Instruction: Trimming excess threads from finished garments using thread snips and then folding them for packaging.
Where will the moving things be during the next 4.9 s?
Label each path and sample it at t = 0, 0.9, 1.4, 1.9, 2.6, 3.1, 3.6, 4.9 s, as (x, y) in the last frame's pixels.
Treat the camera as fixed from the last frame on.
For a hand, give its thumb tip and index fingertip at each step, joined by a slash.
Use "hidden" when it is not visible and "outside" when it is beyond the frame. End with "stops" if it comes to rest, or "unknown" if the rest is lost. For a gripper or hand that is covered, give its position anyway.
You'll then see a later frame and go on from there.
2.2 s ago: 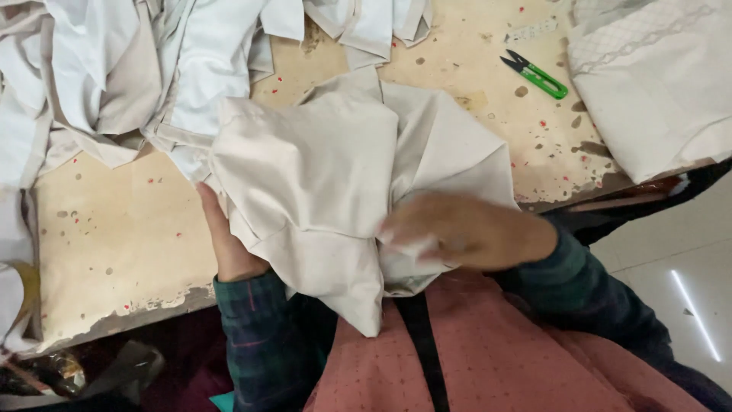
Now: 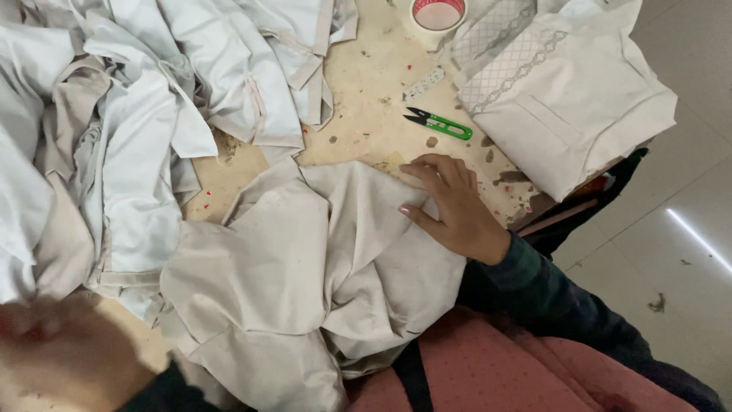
beige embroidered short-sleeve shirt: (315, 280) (314, 261) (306, 267) (319, 261) (329, 258) (321, 258) (305, 239) hidden
red pen: hidden hidden (399, 41) (397, 62) stops
left hand: (28, 292)/outside (308, 271)/(283, 228) (227, 289)/(208, 269) (249, 296)/(236, 299) (180, 260)/(193, 276) (190, 325)/(208, 352) outside unknown

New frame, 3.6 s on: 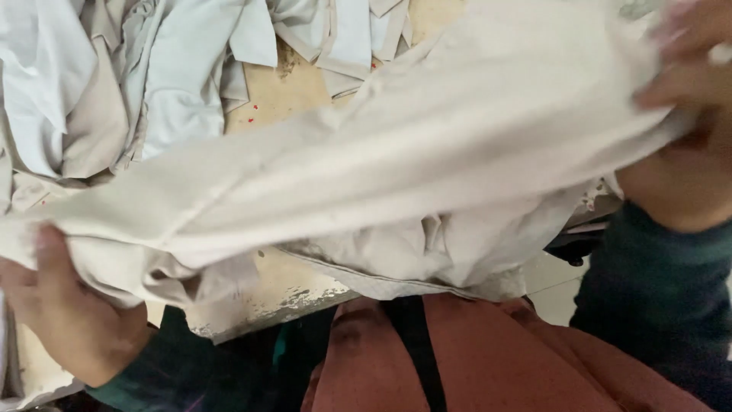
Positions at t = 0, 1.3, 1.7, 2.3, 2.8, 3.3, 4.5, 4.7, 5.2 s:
beige embroidered short-sleeve shirt: (389, 172) hidden (299, 164) (331, 174) (330, 186) (326, 186) (344, 175) stops

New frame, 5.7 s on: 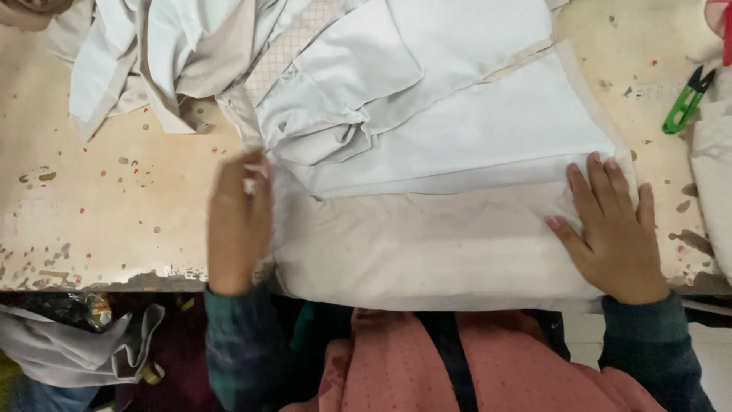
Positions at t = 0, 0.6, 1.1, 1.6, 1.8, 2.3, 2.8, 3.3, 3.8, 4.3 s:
beige embroidered short-sleeve shirt: (435, 177) (457, 198) (448, 202) (444, 190) (456, 165) (457, 193) (454, 176) (446, 181) (454, 202) (425, 197)
left hand: (272, 168)/(262, 149) (344, 288)/(360, 269) (353, 151)/(348, 135) (326, 96)/(319, 70) (275, 84)/(261, 48) (359, 215)/(345, 161) (314, 84)/(298, 94) (406, 192)/(383, 145) (375, 239)/(338, 197) (373, 153)/(386, 106)
right hand: (552, 222)/(571, 168) (563, 194)/(560, 144) (534, 123)/(509, 83) (556, 110)/(554, 73) (658, 123)/(722, 49) (567, 191)/(562, 171) (591, 52)/(601, 48) (505, 186)/(500, 128) (573, 245)/(569, 193) (520, 353)/(492, 315)

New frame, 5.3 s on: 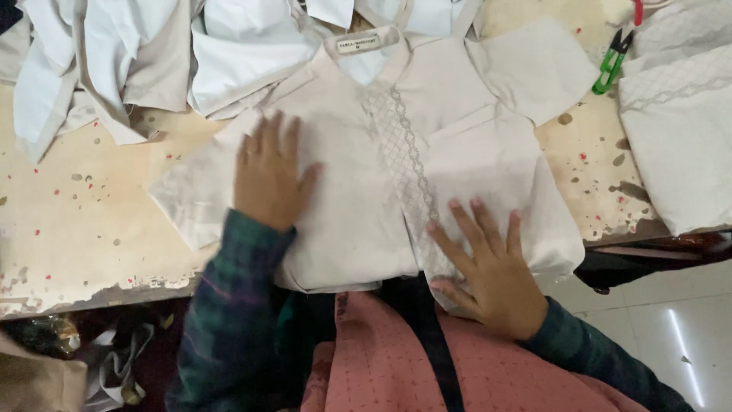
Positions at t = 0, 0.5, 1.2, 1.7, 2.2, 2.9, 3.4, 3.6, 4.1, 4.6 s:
beige embroidered short-sleeve shirt: (395, 166) (387, 165) (386, 165) (374, 159) (379, 162) (380, 157) (388, 159) (384, 158) (384, 158) (396, 152)
left hand: (326, 164)/(304, 124) (377, 156)/(374, 126) (376, 157)/(368, 130) (444, 251)/(451, 220) (426, 290)/(438, 282) (397, 246)/(418, 227) (368, 139)/(365, 106) (370, 139)/(367, 110) (364, 130)/(343, 94) (380, 141)/(371, 104)
right hand: (432, 281)/(429, 224) (386, 102)/(374, 98) (379, 111)/(368, 99) (382, 119)/(370, 94) (383, 107)/(371, 92) (391, 134)/(373, 103) (380, 151)/(377, 108) (377, 151)/(376, 109) (378, 151)/(376, 109) (383, 247)/(374, 192)

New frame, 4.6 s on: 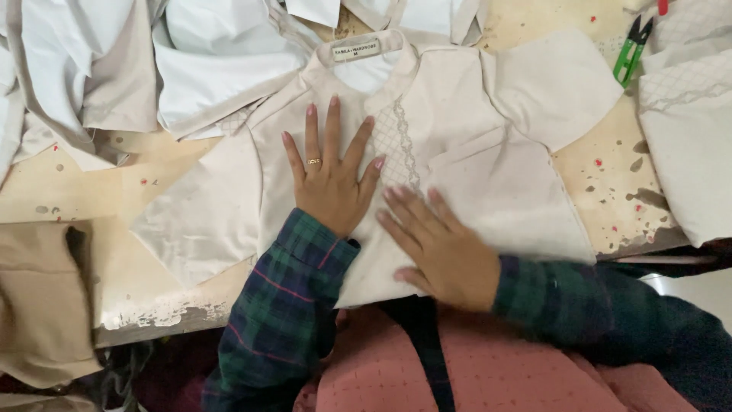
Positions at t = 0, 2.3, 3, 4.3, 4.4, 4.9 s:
beige embroidered short-sleeve shirt: (400, 172) (377, 77) (388, 152) (451, 161) (464, 161) (435, 175)
left hand: (382, 159)/(371, 117) (111, 161)/(114, 137) (348, 229)/(313, 169) (479, 292)/(509, 241) (453, 287)/(477, 243) (415, 291)/(363, 223)
right hand: (390, 276)/(378, 216) (653, 96)/(634, 97) (589, 172)/(624, 124) (572, 182)/(626, 144) (619, 173)/(718, 132) (508, 181)/(519, 125)

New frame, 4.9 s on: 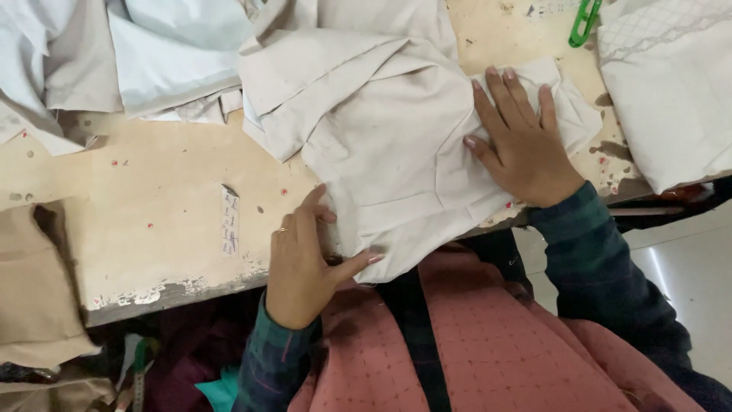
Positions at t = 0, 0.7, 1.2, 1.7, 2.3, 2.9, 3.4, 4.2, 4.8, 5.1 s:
beige embroidered short-sleeve shirt: (395, 137) (395, 115) (382, 87) (387, 86) (391, 87) (390, 96) (399, 107) (400, 88) (398, 102) (396, 103)
left hand: (381, 252)/(325, 188) (394, 243)/(337, 180) (389, 181)/(412, 153) (396, 181)/(398, 171) (399, 210)/(406, 211) (404, 196)/(407, 196) (375, 225)/(383, 231) (379, 140)/(372, 125) (363, 217)/(355, 206) (359, 218)/(349, 208)
right hand: (469, 141)/(477, 84) (379, 200)/(379, 184) (397, 65)/(396, 59) (424, 73)/(423, 72) (417, 168)/(425, 180) (418, 195)/(408, 212) (507, 159)/(486, 161) (494, 182)/(490, 161) (495, 178)/(516, 185) (501, 171)/(504, 186)

